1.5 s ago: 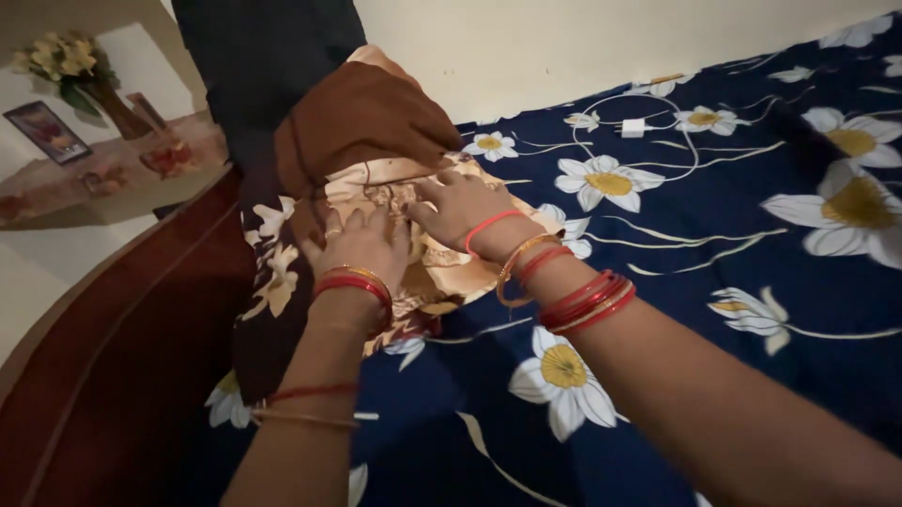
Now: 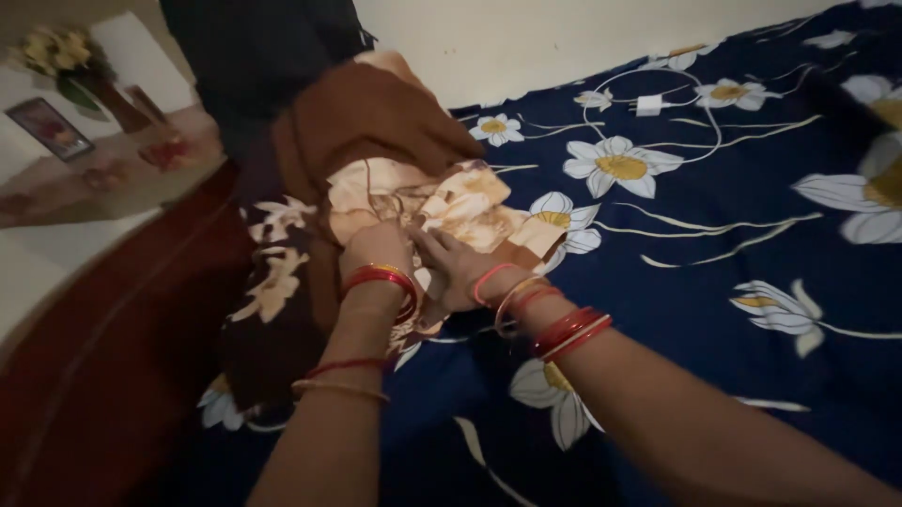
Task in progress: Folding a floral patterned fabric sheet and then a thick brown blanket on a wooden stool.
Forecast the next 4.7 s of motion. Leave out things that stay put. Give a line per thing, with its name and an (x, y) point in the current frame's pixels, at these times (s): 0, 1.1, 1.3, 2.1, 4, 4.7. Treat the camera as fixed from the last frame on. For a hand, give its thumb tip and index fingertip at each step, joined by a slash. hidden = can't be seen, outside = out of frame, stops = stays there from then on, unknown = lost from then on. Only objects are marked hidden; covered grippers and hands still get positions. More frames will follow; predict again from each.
brown and purple floral sheet: (378, 218) (488, 248) (534, 290) outside hidden hidden
left hand: (403, 237)/(396, 244) (412, 247)/(393, 196) (434, 188)/(442, 125) outside unknown
right hand: (429, 324)/(411, 224) (532, 69)/outside (661, 132)/outside outside unknown

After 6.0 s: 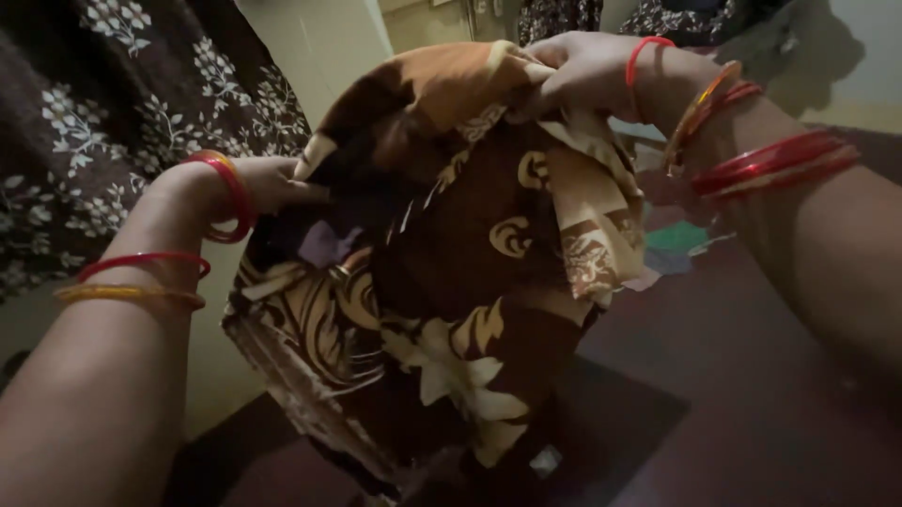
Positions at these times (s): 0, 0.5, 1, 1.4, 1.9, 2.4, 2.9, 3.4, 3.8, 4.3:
brown and purple floral sheet: (437, 261) (471, 231) (498, 235) (505, 212) (449, 156) (450, 162) (457, 181) (437, 207) (444, 207) (433, 235)
left hand: (327, 195)/(328, 198) (361, 177)/(358, 154) (382, 151)/(374, 151) (458, 178)/(407, 118) (358, 80)/(345, 9) (351, 149)/(347, 128) (369, 152)/(359, 154) (369, 181)/(360, 167) (334, 188)/(333, 183) (343, 243)/(331, 244)
right hand: (517, 115)/(504, 89) (519, 91)/(509, 77) (537, 108)/(540, 113) (535, 116)/(517, 91) (509, 2)/outside (492, 89)/(483, 80) (481, 102)/(475, 101) (499, 156)/(493, 149) (493, 162)/(490, 163) (476, 180)/(480, 191)

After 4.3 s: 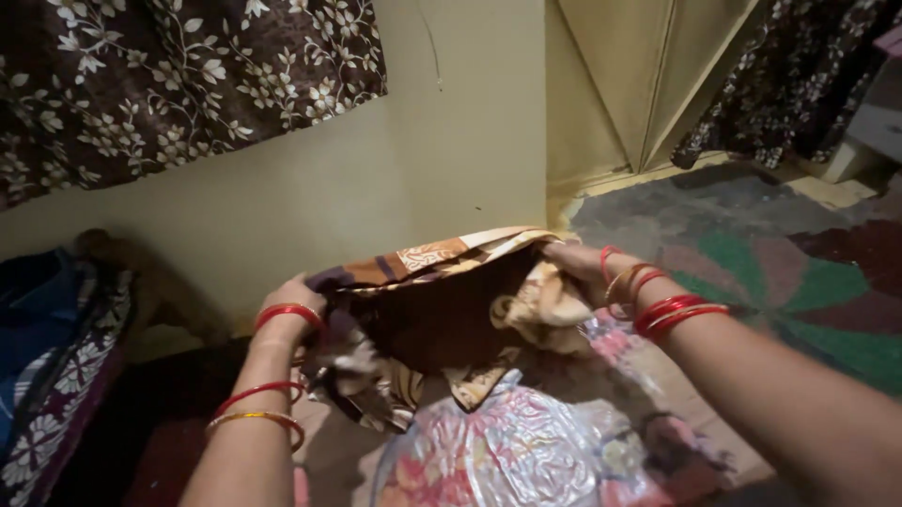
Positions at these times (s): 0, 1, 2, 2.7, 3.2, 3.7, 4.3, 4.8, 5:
brown and purple floral sheet: (440, 317) (452, 314) (452, 349) (434, 324) (444, 330) (437, 354) (447, 364) stops
left hand: (313, 298)/(307, 288) (300, 347)/(321, 323) (333, 403)/(361, 383) (309, 397)/(317, 369) (319, 414)/(331, 391) (377, 412)/(359, 410) (395, 379)/(354, 356) (430, 315)/(392, 296) (443, 292)/(402, 281)
right hand: (540, 249)/(540, 267) (561, 232)/(573, 234) (582, 350)/(563, 336) (578, 305)/(569, 295) (606, 333)/(591, 319) (542, 338)/(536, 333) (491, 341)/(504, 307) (459, 308)/(459, 286) (458, 293)/(463, 274)

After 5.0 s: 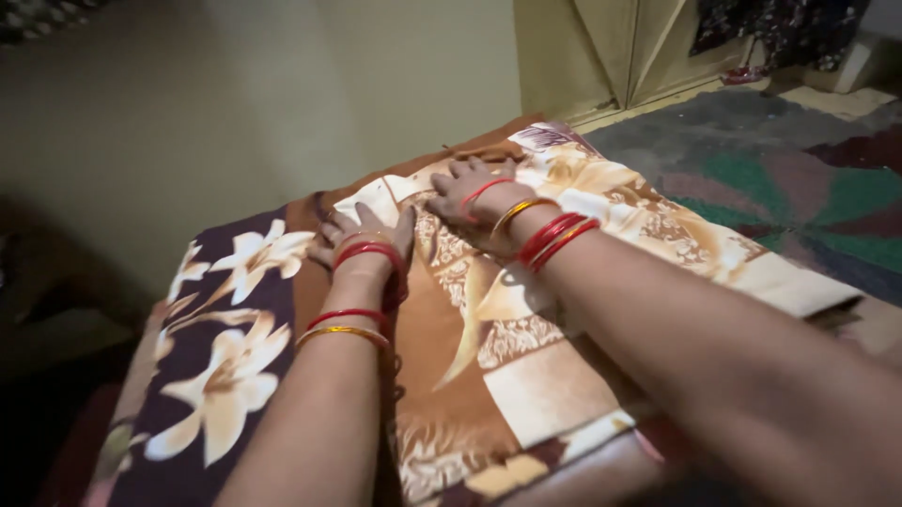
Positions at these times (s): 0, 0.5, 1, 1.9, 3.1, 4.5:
left hand: (409, 211)/(354, 205) (382, 213)/(357, 195) (363, 219)/(337, 200) (138, 291)/(118, 311) (182, 353)/(134, 325) (126, 489)/(111, 474)
right hand: (430, 208)/(435, 186) (452, 175)/(469, 149) (489, 162)/(498, 147) (446, 173)/(450, 163) (241, 386)/(220, 348) (235, 504)/(214, 432)

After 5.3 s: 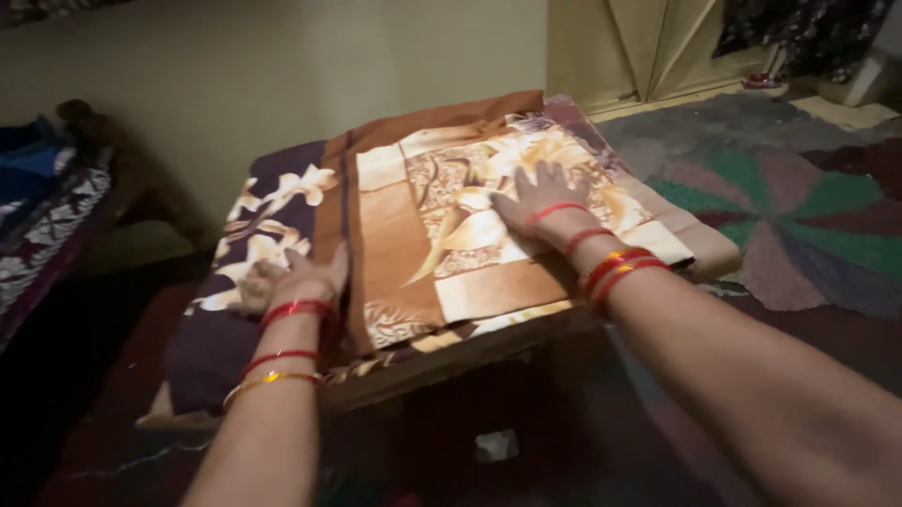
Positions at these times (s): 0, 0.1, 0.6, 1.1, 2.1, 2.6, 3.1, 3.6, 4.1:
left hand: (353, 246)/(306, 236) (395, 214)/(363, 198) (422, 175)/(390, 163) (420, 139)/(382, 138) (409, 194)/(385, 173) (364, 256)/(327, 236) (343, 278)/(296, 259) (304, 290)/(254, 277) (281, 295)/(231, 297)
right hand: (477, 211)/(494, 182) (466, 220)/(468, 207) (447, 163)/(446, 139) (469, 133)/(482, 125) (471, 175)/(481, 151) (512, 211)/(533, 185) (482, 244)/(505, 211) (466, 260)/(489, 225) (496, 262)/(524, 226)

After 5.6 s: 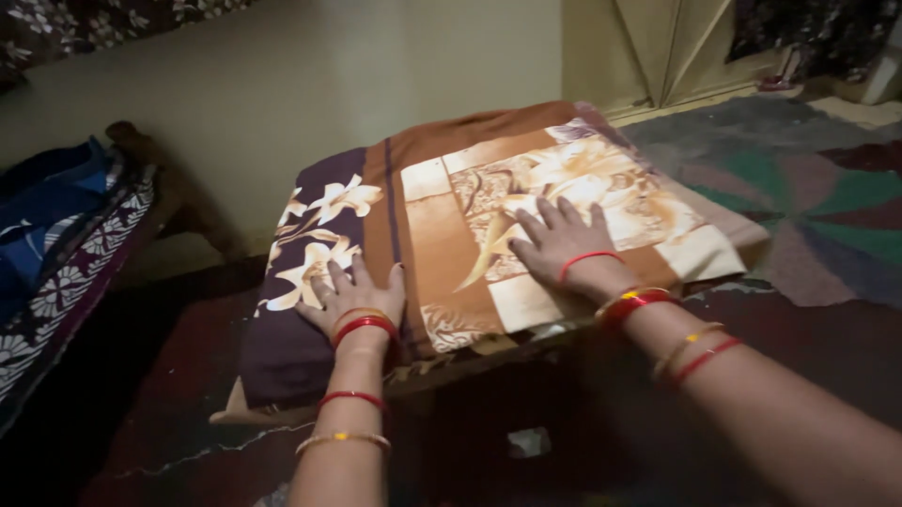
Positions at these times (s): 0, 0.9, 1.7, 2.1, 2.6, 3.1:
left hand: (397, 268)/(349, 254) (385, 178)/(357, 163) (442, 185)/(408, 169) (452, 188)/(419, 171) (453, 179)/(422, 164) (436, 202)/(414, 189)
right hand: (516, 246)/(522, 210) (422, 158)/(431, 134) (462, 178)/(464, 155) (471, 183)/(473, 158) (464, 178)/(465, 154) (449, 196)/(454, 175)

